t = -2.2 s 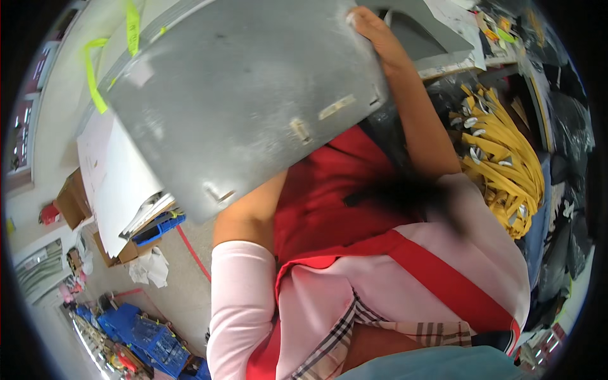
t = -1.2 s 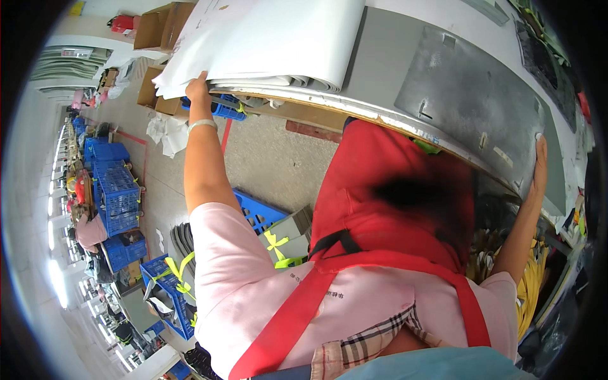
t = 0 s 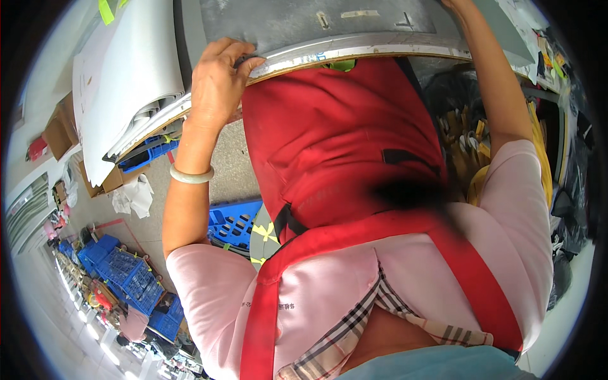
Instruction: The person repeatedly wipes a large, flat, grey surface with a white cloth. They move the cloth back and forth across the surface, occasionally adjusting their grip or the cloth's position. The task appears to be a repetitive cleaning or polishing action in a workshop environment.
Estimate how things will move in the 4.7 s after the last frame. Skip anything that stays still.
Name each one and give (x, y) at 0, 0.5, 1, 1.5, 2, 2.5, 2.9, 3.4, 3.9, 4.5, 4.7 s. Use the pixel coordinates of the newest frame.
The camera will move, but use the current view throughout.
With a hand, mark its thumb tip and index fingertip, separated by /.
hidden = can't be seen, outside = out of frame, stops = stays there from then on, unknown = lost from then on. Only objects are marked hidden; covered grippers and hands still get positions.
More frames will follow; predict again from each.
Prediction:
grey slotted template sheet: (318, 9) (321, 10) (311, 1) (312, 0) (309, 0) outside stops
small white chalk: hidden hidden hidden hidden outside (409, 23) (412, 24) (412, 6) outside outside outside
left hand: (258, 58)/(248, 49) (255, 58)/(248, 50) (257, 61)/(248, 54) (258, 61)/(248, 54) (354, 1)/(345, 3) outside outside outside (346, 2)/outside (349, 1)/outside (351, 1)/outside
right hand: outside outside outside outside outside (416, 23)/(415, 20) (415, 24)/(416, 22) (413, 5)/(414, 5) outside outside outside

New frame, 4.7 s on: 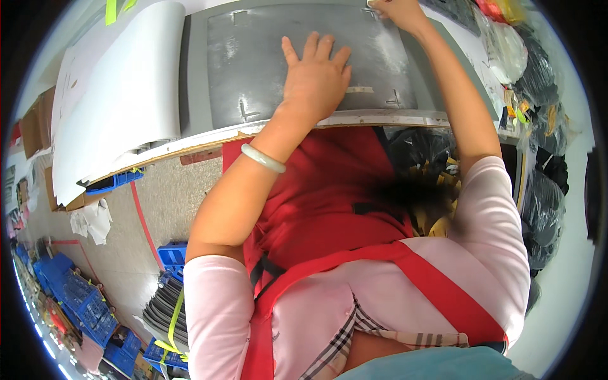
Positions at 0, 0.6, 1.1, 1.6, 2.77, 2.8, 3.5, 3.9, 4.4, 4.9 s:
grey slotted template sheet: (312, 59) (312, 59) (312, 59) (312, 59) (312, 59) (312, 59) (312, 59) (323, 46) (308, 53) (305, 59)
small white chalk: (371, 4) (239, 11) (246, 14) (250, 101) (306, 38) (328, 30) (407, 23) hidden hidden hidden
grey fabric sheet with white back: (198, 74) (198, 74) (198, 74) (198, 74) (198, 74) (198, 74) (198, 74) (198, 74) (320, 81) (322, 83)
left hand: (346, 68)/(345, 50) (354, 69)/(349, 48) (355, 68)/(345, 49) (357, 71)/(349, 50) (356, 61)/(350, 35) (359, 62)/(353, 37) (346, 62)/(342, 47) (382, 135)/(397, 120) (302, 105)/(298, 89) (291, 101)/(304, 88)
right hand: (369, 3)/(371, 5) (237, 10)/(244, 6) (242, 5)/(247, 8) (249, 86)/(257, 84) (316, 34)/(316, 29) (337, 26)/(337, 22) (412, 25)/(409, 21) (395, 16)/(391, 12) (392, 18)/(387, 14) (392, 20)/(386, 16)

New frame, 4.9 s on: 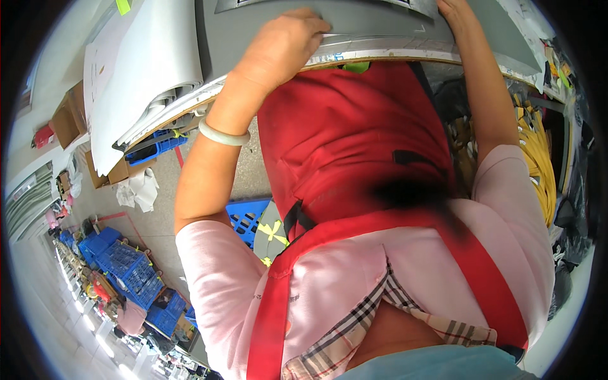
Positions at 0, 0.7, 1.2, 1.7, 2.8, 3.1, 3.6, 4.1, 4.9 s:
grey slotted template sheet: (323, 1) outside outside outside (336, 9) (336, 10) (331, 11) (331, 6) (334, 6)
grey fabric sheet with white back: (342, 19) (331, 14) (226, 19) (143, 65) (148, 62) stops
left hand: (312, 37)/(324, 25) (453, 31)/(455, 23) outside (67, 118)/(71, 117) (275, 58)/(267, 46) (271, 60)/(261, 50) (269, 59)/(259, 51) (268, 61)/(258, 53) outside

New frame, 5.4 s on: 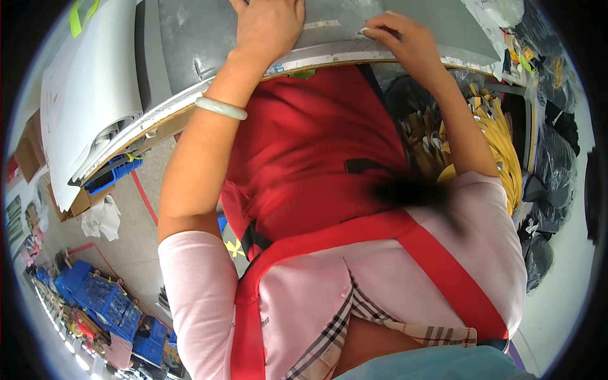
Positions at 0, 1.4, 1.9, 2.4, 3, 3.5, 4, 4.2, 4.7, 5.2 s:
small white chalk: (362, 31) outside outside outside outside outside (209, 66) (214, 66) (211, 66) outside
left hand: (299, 0)/outside (300, 6)/outside (304, 5)/outside (309, 5)/outside (316, 3)/outside (315, 1)/outside (316, 4)/outside (313, 3)/outside stops
right hand: (370, 31)/(371, 27) outside outside outside outside outside (211, 44)/(216, 40) (213, 49)/(220, 42) (212, 54)/(218, 42) outside

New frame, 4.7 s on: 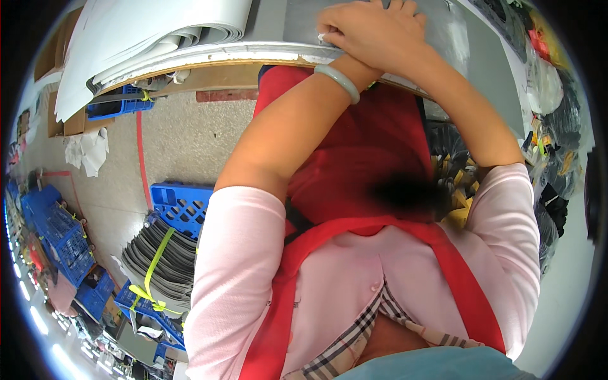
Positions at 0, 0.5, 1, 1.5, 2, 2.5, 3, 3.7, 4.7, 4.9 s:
grey slotted template sheet: (385, 19) (385, 19) (395, 20) (393, 17) (391, 21) (390, 24) (389, 26) (391, 23) (426, 9) (422, 13)
small white chalk: (322, 37) (461, 32) hidden hidden hidden hidden hidden hidden (485, 58) (490, 65)
grey fabric sheet with white back: (269, 19) (269, 19) (269, 19) (398, 49) (391, 48) (393, 48) (392, 47) (387, 48) (290, 0) outside
left hand: (420, 34)/(417, 16) (421, 33)/(417, 20) (439, 68)/(452, 59) (373, 52)/(373, 42) (367, 48)/(367, 38) (372, 54)/(369, 41) (372, 54)/(368, 44) (353, 51)/(370, 44) (449, 44)/(442, 40) unknown
right hand: (332, 28)/(340, 21) (462, 30)/(461, 30) (467, 28)/(463, 26) (461, 23)/(458, 22) (461, 23)/(459, 23) (461, 25)/(460, 25) (460, 24)/(459, 24) (458, 23)/(457, 23) (485, 61)/(480, 52) (489, 66)/(481, 57)

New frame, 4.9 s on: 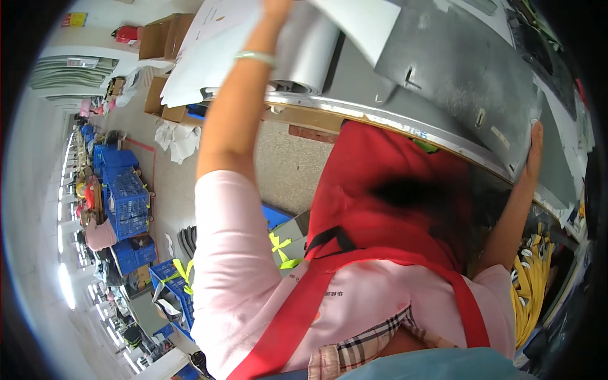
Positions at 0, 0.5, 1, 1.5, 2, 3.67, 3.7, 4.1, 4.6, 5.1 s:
grey slotted template sheet: (465, 76) (446, 85) (438, 88) (436, 99) (436, 100) (437, 88) (435, 87) (431, 84) stops
small white chalk: (535, 123) (518, 108) hidden hidden hidden (504, 91) (503, 90) (493, 115) (488, 140) (494, 132)
grey fabric sheet with white back: (356, 24) (250, 52) (264, 44) stops
left hand: outside (179, 87)/(182, 96) (391, 94)/(387, 82) (385, 109)/(384, 97) (385, 111)/(382, 99) (452, 104)/(445, 101) (458, 98)/(451, 97) (454, 91)/(457, 80) stops
right hand: (533, 124)/(527, 115) (518, 109)/(516, 103) (502, 82)/(503, 84) (504, 88)/(505, 92) (501, 89)/(503, 93) (503, 91)/(504, 94) (502, 90)/(504, 93) (497, 118)/(496, 121) (490, 139)/(494, 138) (497, 131)/(498, 135)

